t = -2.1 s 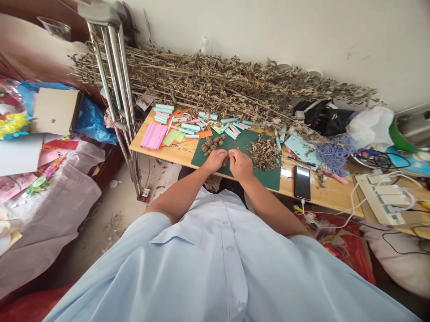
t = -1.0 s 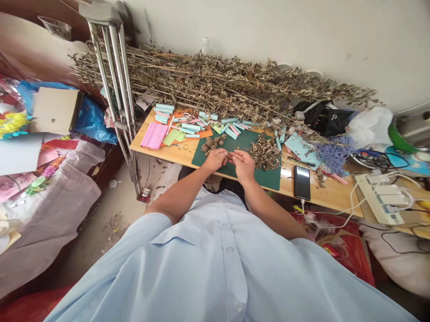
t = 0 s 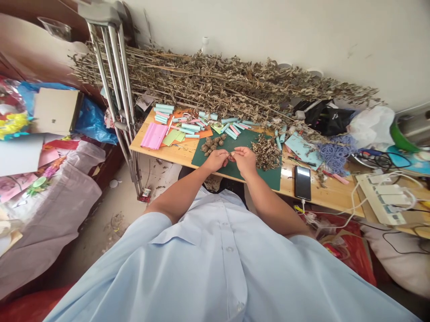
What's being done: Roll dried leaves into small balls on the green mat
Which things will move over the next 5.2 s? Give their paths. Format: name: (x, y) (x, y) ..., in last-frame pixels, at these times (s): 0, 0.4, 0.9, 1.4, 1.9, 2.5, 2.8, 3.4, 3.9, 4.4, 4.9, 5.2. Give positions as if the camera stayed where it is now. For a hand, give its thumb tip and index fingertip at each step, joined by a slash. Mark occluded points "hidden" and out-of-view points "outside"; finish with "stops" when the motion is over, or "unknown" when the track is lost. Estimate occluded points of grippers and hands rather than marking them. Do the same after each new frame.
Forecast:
left hand: (229, 155)/(229, 160) (228, 154)/(227, 161) (227, 156)/(228, 161) (228, 156)/(228, 162) (229, 153)/(230, 160) (228, 146)/(229, 155) (226, 144)/(230, 156) (226, 144)/(230, 155) (225, 143)/(230, 155) (222, 142)/(232, 152) (223, 144)/(233, 151) (223, 145)/(233, 155)
right hand: (232, 152)/(234, 149) (232, 156)/(229, 152) (232, 155)/(231, 151) (232, 154)/(233, 152) (234, 154)/(234, 150) (235, 157)/(234, 154) (235, 157)/(234, 154) (237, 157)/(234, 154) (238, 156)/(237, 153) (222, 161)/(221, 152) (225, 159)/(221, 156) (223, 158)/(224, 157)

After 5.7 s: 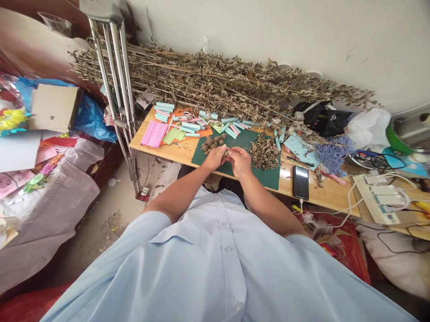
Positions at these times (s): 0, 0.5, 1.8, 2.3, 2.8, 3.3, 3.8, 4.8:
left hand: (225, 144)/(230, 153) (230, 149)/(227, 156) (227, 152)/(227, 158) (226, 150)/(224, 156) (227, 151)/(225, 156) stops

